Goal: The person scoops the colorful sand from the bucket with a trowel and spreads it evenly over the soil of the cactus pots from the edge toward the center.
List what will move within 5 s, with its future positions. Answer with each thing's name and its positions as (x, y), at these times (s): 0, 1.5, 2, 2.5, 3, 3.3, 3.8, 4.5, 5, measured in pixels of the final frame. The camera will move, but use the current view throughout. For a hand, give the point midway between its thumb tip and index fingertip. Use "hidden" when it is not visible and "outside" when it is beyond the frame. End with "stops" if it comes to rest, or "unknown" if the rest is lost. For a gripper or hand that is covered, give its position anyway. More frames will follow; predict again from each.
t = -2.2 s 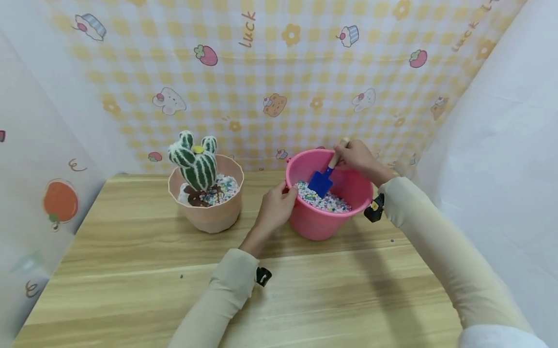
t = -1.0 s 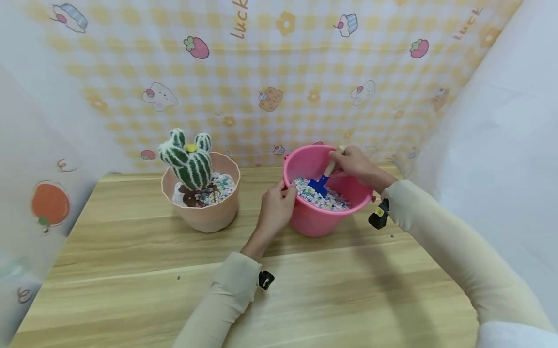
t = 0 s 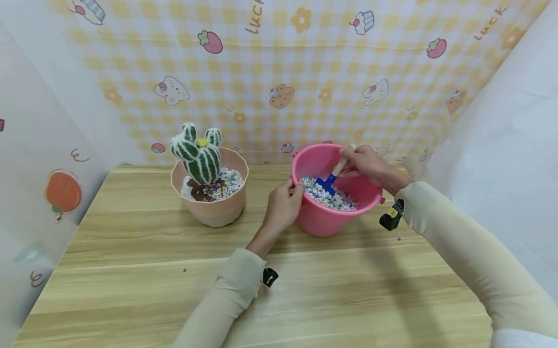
blue trowel with wooden handle: (331, 179) (334, 171) (339, 167) (344, 162) (347, 160) (348, 157) (348, 154) (332, 142) (313, 138)
left hand: (300, 181) (298, 178) (297, 178) (297, 178) (297, 178) (297, 178) (297, 177) (245, 186) (148, 171)
right hand: (337, 157) (345, 146) (354, 142) (361, 139) (367, 138) (369, 137) (370, 133) (356, 122) (338, 117)

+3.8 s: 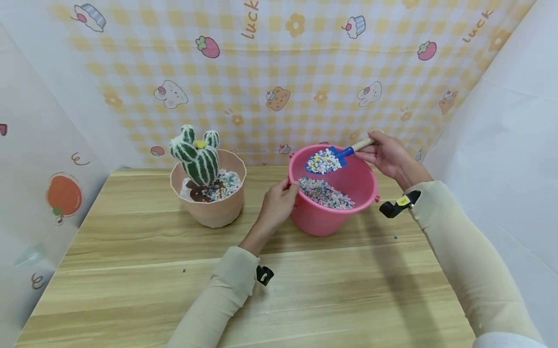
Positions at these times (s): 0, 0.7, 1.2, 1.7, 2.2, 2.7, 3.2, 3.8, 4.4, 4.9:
blue trowel with wooden handle: (344, 154) (327, 142) (309, 139) (288, 141) (268, 147) (259, 154) (255, 159) (253, 161) (251, 163) (248, 164)
left hand: (294, 177) (243, 186) (148, 172) (168, 165) (171, 174) (170, 177) (171, 180) (172, 173) (173, 172) (171, 180)
right hand: (364, 133) (350, 122) (333, 118) (312, 120) (290, 127) (280, 133) (274, 137) (269, 140) (267, 141) (262, 139)

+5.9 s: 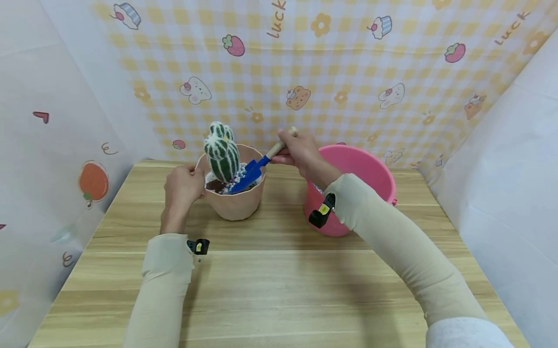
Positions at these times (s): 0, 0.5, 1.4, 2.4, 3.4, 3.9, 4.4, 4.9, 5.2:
blue trowel with wooden handle: (263, 161) (261, 161) (297, 134) (360, 153) (341, 171) (338, 175) (338, 178) (347, 173) (347, 172)
left hand: (196, 167) (194, 167) (187, 162) (307, 175) (316, 177) stops
right hand: (274, 136) (270, 133) (319, 106) (372, 133) (348, 150) (343, 154) (345, 157) (359, 150) (360, 149)

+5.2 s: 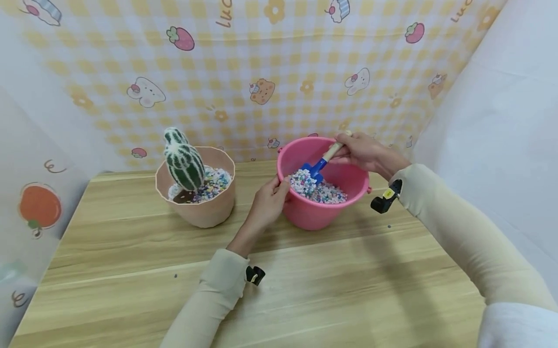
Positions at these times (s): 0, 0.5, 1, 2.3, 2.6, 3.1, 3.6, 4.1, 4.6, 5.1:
blue trowel with wooden handle: (319, 165) (324, 160) (327, 156) (333, 140) (324, 139) (311, 138) (297, 140) (291, 142) (281, 143) (271, 148)
left hand: (286, 174) (285, 173) (285, 173) (262, 183) (207, 189) (118, 164) (156, 169) (157, 170) (158, 172) (158, 179)
right hand: (330, 141) (334, 137) (346, 131) (358, 121) (351, 121) (335, 119) (322, 121) (315, 122) (305, 123) (293, 128)

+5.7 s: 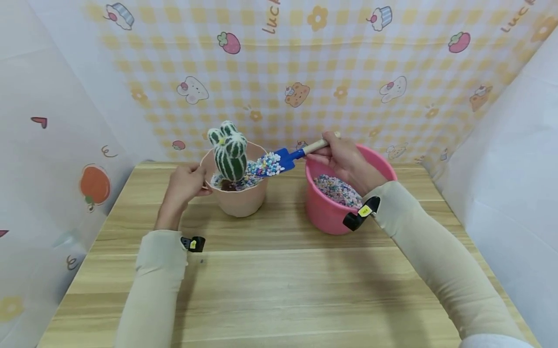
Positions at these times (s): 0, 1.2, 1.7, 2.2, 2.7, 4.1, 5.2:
blue trowel with wooden handle: (294, 156) (285, 161) (282, 162) (278, 166) (276, 168) (287, 155) (365, 138)
left hand: (201, 170) (203, 172) (206, 172) (204, 177) (205, 175) (206, 175) (220, 163)
right hand: (316, 135) (303, 139) (298, 139) (293, 140) (290, 143) (304, 124) (388, 116)

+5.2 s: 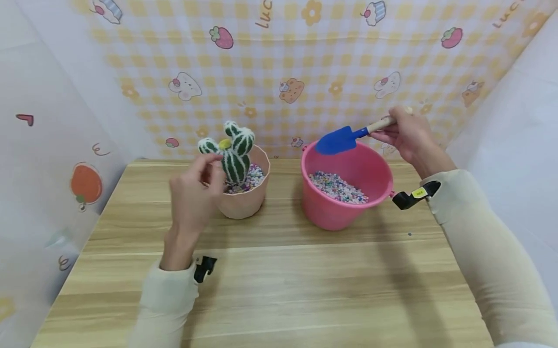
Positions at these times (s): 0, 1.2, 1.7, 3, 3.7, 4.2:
blue trowel with wooden handle: (359, 133) (354, 156) (342, 166) (337, 175) stops
left hand: (216, 161) (310, 173) stops
right hand: (382, 111) (358, 138) (346, 146) (343, 152) (345, 149) (349, 145)

